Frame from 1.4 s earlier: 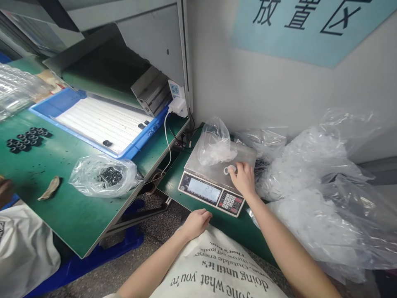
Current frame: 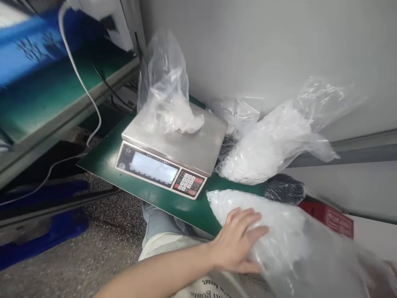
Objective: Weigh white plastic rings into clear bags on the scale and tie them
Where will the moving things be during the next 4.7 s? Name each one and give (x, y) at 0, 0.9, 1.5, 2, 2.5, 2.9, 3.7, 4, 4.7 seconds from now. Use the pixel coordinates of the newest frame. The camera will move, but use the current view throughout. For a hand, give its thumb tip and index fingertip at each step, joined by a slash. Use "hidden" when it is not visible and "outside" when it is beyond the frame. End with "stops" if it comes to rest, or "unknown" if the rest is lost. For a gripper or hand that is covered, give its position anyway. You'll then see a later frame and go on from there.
small clear bag of white rings: (167, 95) (167, 95) (186, 116) (231, 189) (238, 213) (234, 218) stops
large clear bag of white rings: (292, 244) (274, 237) (268, 233) (278, 204) (298, 141) (189, 99) (210, 99) (208, 96) (203, 103)
left hand: (265, 273)/(266, 228) (283, 276)/(272, 249) (200, 117)/(189, 56) (225, 182)/(231, 175) (239, 252)/(240, 206) (175, 183)/(179, 170) (173, 67)/(178, 70) (157, 55)/(167, 56) (150, 48)/(163, 53)

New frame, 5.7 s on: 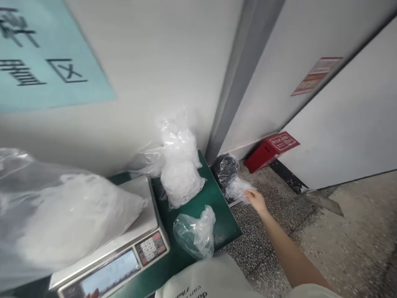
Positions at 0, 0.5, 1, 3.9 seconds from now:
spare clear plastic bag: (239, 190) (242, 188) (236, 203) (154, 232)
right hand: (242, 189)/(242, 192) (248, 175)/(248, 177) (231, 197)/(225, 190) (169, 195)/(160, 201)

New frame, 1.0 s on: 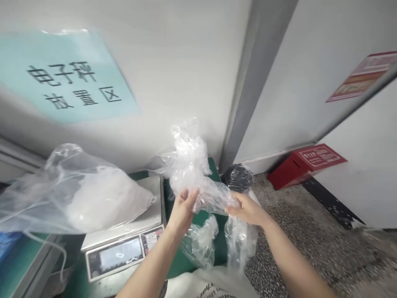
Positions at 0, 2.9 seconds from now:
spare clear plastic bag: (230, 214) (150, 224)
left hand: (199, 191)/(198, 189) (50, 165)/(63, 150)
right hand: (226, 206)/(223, 199) (167, 194)/(159, 198)

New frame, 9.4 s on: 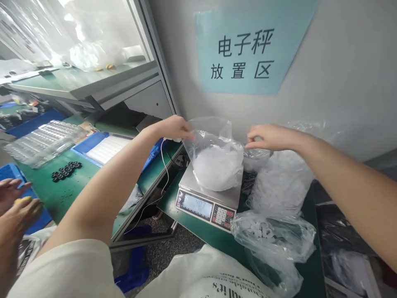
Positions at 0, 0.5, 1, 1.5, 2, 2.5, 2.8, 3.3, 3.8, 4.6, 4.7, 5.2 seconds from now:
large clear bag of white rings: (216, 163) (213, 161) (209, 162) (213, 161) (219, 164) (217, 167) (216, 170) (217, 167) (220, 172) (217, 169) stops
left hand: (196, 141)/(187, 141) (189, 140)/(181, 146) (191, 143)/(193, 150) (193, 134)/(186, 143) (208, 142)/(200, 145) (208, 137)/(202, 143) (228, 140)/(224, 143) (229, 133)/(226, 134) (222, 152)/(223, 142) (218, 139)/(219, 145) (214, 142)/(214, 148) (215, 145)/(216, 150)
right hand: (244, 147)/(253, 147) (247, 155)/(259, 155) (227, 178)/(222, 160) (258, 126)/(262, 138) (233, 157)/(228, 139) (231, 131)/(236, 146) (216, 150)/(224, 147) (221, 137)/(222, 147) (219, 145)/(221, 150) (222, 141)/(222, 140) (229, 148)/(232, 153) (219, 134)/(223, 146)

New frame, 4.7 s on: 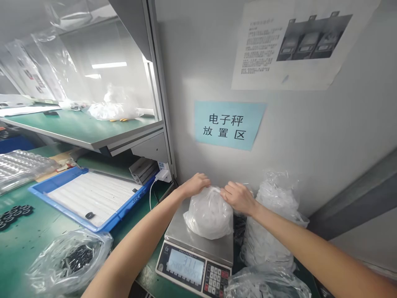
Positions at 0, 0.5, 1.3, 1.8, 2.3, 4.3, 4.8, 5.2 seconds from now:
large clear bag of white rings: (210, 214) (208, 216) (210, 218) (205, 215) (207, 215) outside (339, 222) (302, 208)
clear bag of white rings with gathered top: (277, 195) (277, 195) (277, 195) (277, 195) (277, 195) hidden (294, 205) (285, 205)
left hand: (206, 186)/(206, 192) (208, 190)/(209, 194) (211, 193)/(211, 185) (216, 195)/(209, 189) (214, 190)/(203, 190) unknown
right hand: (221, 193)/(224, 197) (212, 180)/(215, 191) (210, 189)/(206, 198) (210, 198)/(207, 190) (210, 194)/(211, 199) outside (364, 205)/(357, 212) (308, 191)/(310, 199)

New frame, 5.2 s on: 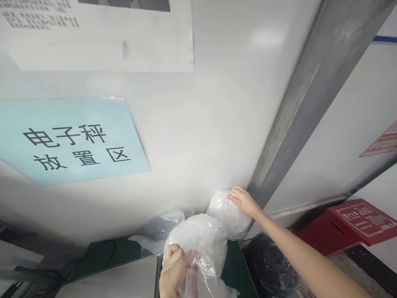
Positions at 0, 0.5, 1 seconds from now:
large clear bag of white rings: (228, 213) (224, 220) (224, 220)
clear bag of white rings with gathered top: (198, 244) (191, 244) (174, 246)
left hand: (185, 254)/(186, 268) (175, 222)/(177, 233) (155, 194)/(158, 196)
right hand: (227, 195)/(231, 201) (227, 286)/(216, 243) outside

